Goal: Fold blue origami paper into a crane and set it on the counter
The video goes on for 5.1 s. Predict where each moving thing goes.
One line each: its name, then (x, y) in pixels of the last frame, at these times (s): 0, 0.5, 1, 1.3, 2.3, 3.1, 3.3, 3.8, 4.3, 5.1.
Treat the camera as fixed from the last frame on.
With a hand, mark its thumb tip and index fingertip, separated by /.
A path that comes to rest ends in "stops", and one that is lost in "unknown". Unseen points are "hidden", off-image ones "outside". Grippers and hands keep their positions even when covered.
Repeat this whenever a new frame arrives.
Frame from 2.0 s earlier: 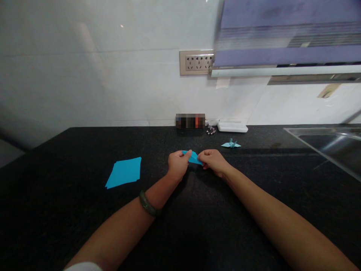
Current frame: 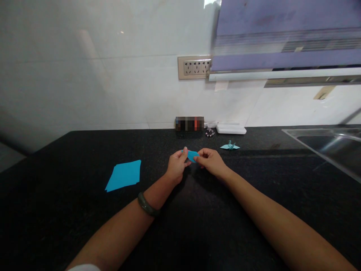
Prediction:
left hand: (187, 148)/(190, 154) (192, 153)/(195, 156) (199, 160)/(198, 156) (199, 159)/(199, 156) (194, 153)/(197, 159) (193, 153)/(196, 157) (192, 152)/(196, 157) (192, 152)/(196, 157) (192, 152)/(197, 157) (193, 154)/(194, 153)
right hand: (195, 157)/(197, 159) (193, 163)/(191, 161) (199, 152)/(198, 154) (196, 157)/(196, 151) (201, 149)/(198, 154) (200, 150)/(196, 154) stops

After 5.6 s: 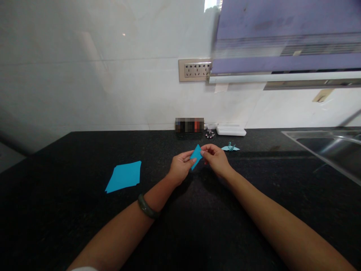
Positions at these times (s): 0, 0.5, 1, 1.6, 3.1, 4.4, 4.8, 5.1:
left hand: (199, 160)/(197, 151) (194, 158)/(196, 153) (197, 160)/(198, 153) (195, 158)/(196, 152) (196, 158)/(197, 157) (197, 159)/(200, 159) stops

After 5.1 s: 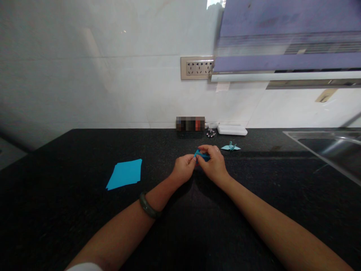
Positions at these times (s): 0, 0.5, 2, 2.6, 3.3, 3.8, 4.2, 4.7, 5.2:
partly folded blue origami paper: (200, 154) (196, 151) (200, 161) (200, 162) (203, 161) (199, 162) (199, 162) (195, 161) (197, 154)
left hand: (197, 159)/(200, 160) (192, 155)/(195, 154) (197, 159)/(197, 158) (197, 159)/(197, 159) (198, 160)/(198, 160) (197, 158)/(198, 159) (197, 159)/(198, 159) (195, 157)/(195, 158) (194, 156)/(192, 154)
right hand: (200, 156)/(199, 149) (196, 157)/(196, 159) (204, 156)/(199, 157) (204, 157)/(199, 157) (202, 158)/(199, 155) (203, 157)/(199, 157) (203, 157)/(199, 157) (199, 160)/(194, 157) (200, 156)/(197, 157)

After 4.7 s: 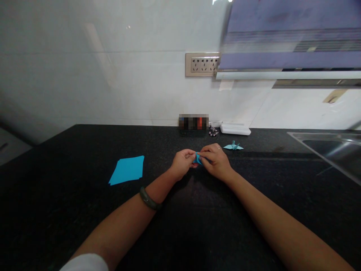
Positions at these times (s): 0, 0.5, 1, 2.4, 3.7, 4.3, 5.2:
partly folded blue origami paper: (198, 159) (199, 152) (196, 152) (198, 153) (195, 152) (196, 157) (198, 160)
left hand: (197, 156)/(197, 156) (197, 154)/(194, 152) (192, 150)/(195, 150) (198, 157)/(202, 150) (197, 153)/(196, 150) (198, 152)/(197, 156) (201, 156)/(200, 159)
right hand: (202, 158)/(197, 155) (203, 154)/(200, 155) (208, 150)/(205, 146) (204, 154)/(200, 153) (204, 161)/(199, 155) (202, 155)/(200, 154) (202, 154)/(202, 157)

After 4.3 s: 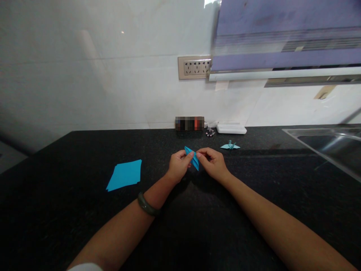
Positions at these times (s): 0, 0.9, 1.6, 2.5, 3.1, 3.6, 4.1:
partly folded blue origami paper: (193, 158) (195, 161) (197, 164) (194, 153) (198, 156) stops
left hand: (194, 153)/(194, 157) (197, 157)/(197, 161) (199, 161)/(198, 163) (191, 152)/(187, 152) (196, 155)/(195, 158) (196, 156)/(195, 158) (196, 155)/(194, 151)

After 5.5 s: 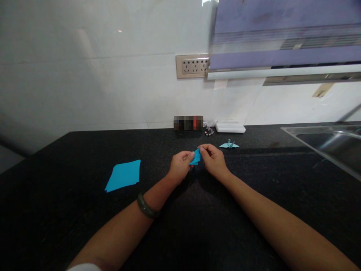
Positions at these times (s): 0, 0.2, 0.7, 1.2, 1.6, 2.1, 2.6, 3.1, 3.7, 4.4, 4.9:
right hand: (202, 149)/(198, 149) (202, 150)/(198, 150) (201, 150)/(198, 151) (201, 150)/(198, 151) (201, 151)/(198, 151) (195, 155)/(196, 156) (196, 153)/(196, 156) (202, 146)/(201, 155) (196, 155)/(197, 157) (198, 147)/(198, 153) (200, 154)/(198, 157)

